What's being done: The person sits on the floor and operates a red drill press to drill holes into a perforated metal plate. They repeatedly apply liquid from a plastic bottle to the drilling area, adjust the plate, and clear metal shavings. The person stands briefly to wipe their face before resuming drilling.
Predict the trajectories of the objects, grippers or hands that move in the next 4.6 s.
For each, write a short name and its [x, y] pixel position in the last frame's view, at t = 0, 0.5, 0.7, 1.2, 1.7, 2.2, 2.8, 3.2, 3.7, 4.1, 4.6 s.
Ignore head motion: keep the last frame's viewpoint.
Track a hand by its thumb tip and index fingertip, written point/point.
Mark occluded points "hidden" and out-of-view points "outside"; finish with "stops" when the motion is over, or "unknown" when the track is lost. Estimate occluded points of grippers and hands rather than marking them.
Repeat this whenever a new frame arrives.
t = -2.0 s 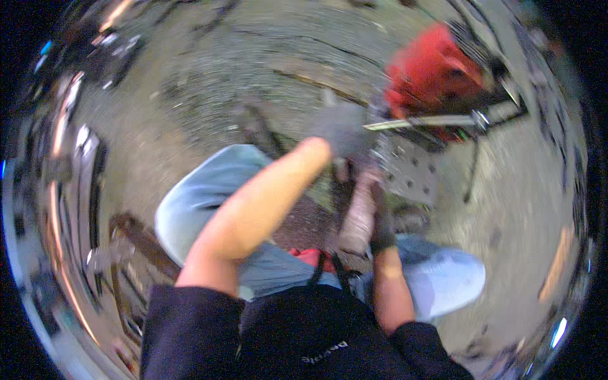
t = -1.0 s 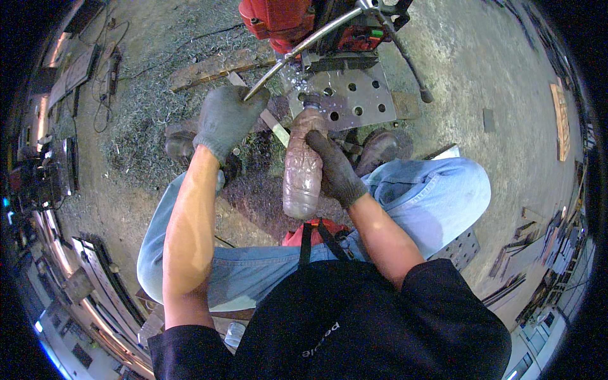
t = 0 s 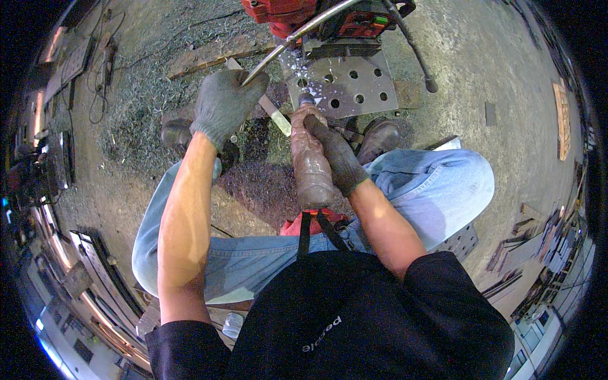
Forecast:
dirty plastic squirt bottle: [311, 156] [311, 156] [311, 156] [310, 155] [310, 153] [309, 153] [309, 154] [311, 153] [307, 143] [310, 151] [312, 155]
right hand: [311, 121]/[299, 123] [312, 119]/[299, 123] [313, 119]/[300, 123] [313, 117]/[299, 122] [308, 120]/[299, 125] [308, 117]/[295, 131] [309, 116]/[295, 127] [311, 116]/[297, 122] [314, 119]/[310, 114] [316, 117]/[301, 117] [315, 115]/[299, 117]

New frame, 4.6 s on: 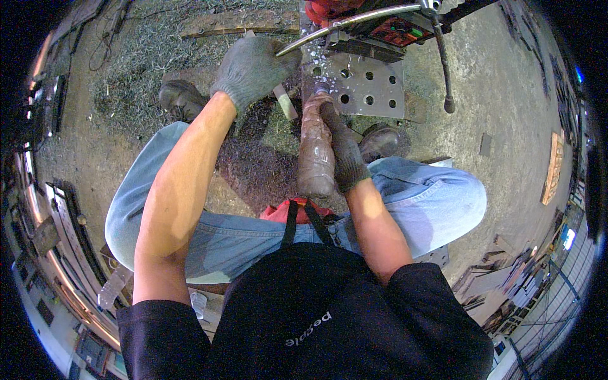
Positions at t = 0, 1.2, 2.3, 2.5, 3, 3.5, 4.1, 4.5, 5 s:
dirty plastic squirt bottle: [317, 143] [315, 144] [317, 141] [311, 133] [309, 141] [306, 142] [311, 141] [309, 126] [310, 143]
drill press feed handle: [333, 27] [330, 27] [330, 27] [328, 26] [320, 26] [317, 24] [319, 25] [321, 26] [325, 26]
right hand: [329, 105]/[312, 103] [328, 105]/[310, 107] [327, 104]/[312, 104] [321, 107]/[316, 105] [317, 107]/[299, 115] [320, 105]/[300, 117] [324, 103]/[302, 113] [310, 113]/[314, 100] [317, 109]/[305, 116]

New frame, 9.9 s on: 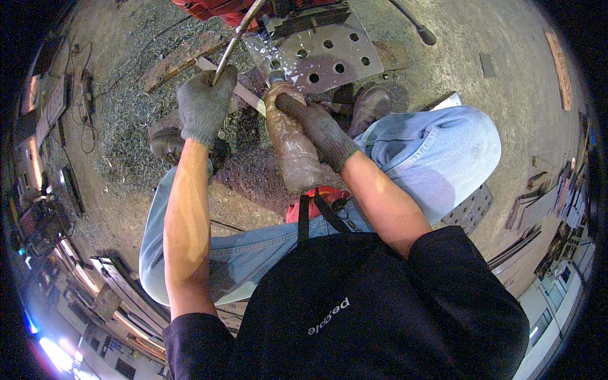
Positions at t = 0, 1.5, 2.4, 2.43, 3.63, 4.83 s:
dirty plastic squirt bottle: [292, 134] [292, 134] [288, 128] [286, 126] [293, 137] [306, 124]
drill press feed handle: [241, 28] [244, 28] [245, 28] [246, 28] [246, 29] [273, 19]
left hand: [234, 70]/[221, 82] [238, 69]/[224, 84] [238, 68]/[224, 86] [238, 69]/[224, 86] [240, 69]/[226, 80] [257, 69]/[244, 77]
right hand: [281, 99]/[276, 110] [282, 98]/[276, 103] [280, 100]/[280, 99] [280, 100]/[281, 95] [279, 103]/[276, 112] [294, 98]/[294, 96]

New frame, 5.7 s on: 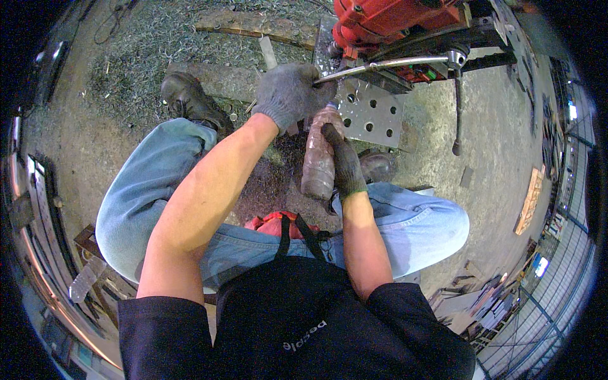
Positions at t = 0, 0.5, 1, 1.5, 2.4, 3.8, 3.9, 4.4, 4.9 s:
dirty plastic squirt bottle: [322, 152] [322, 154] [324, 155] [325, 156] [323, 154] [323, 155] [322, 153] [507, 214] [454, 191]
drill press feed handle: [372, 66] [375, 67] [378, 68] [380, 67] [377, 67] [375, 67] [376, 67] [353, 45] hidden
left hand: [332, 87]/[312, 86] [334, 89]/[314, 86] [335, 92]/[313, 86] [337, 92]/[314, 87] [335, 89]/[315, 87] [333, 89]/[313, 88] [335, 89]/[318, 88] [257, 39]/[271, 53] [560, 141]/[557, 119]
right hand: [328, 127]/[321, 125] [330, 127]/[321, 124] [329, 129]/[323, 127] [330, 128]/[325, 124] [330, 127]/[325, 124] [332, 128]/[324, 125] [339, 127]/[330, 125] [520, 229]/[518, 209] [468, 186]/[470, 184]

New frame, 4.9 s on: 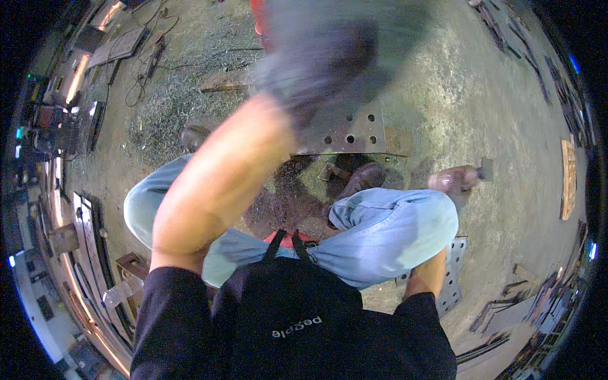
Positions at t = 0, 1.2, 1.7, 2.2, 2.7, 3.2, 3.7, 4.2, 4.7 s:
dirty plastic squirt bottle: [456, 179] [413, 184] stops
drill press feed handle: hidden [316, 84] [341, 93] [340, 101] [331, 96] [331, 90] [355, 93] [349, 91] [349, 97]
flat metal strip: [253, 110] [253, 110] [263, 122] [270, 124] [277, 143] [304, 129] [295, 116] [284, 117] [275, 99]
left hand: [435, 17]/[424, 4] [293, 153]/[288, 151] [266, 113]/[263, 116] [272, 117]/[266, 118] [282, 135]/[276, 130] [303, 137]/[300, 135] [306, 127]/[308, 127] [295, 128]/[288, 129] [283, 113]/[278, 110]
right hand: [470, 169]/[474, 168] [410, 94]/[420, 87] [414, 90]/[426, 102] [414, 92]/[424, 102] [410, 91]/[422, 100] [409, 89]/[422, 98] [420, 92]/[427, 104] stops

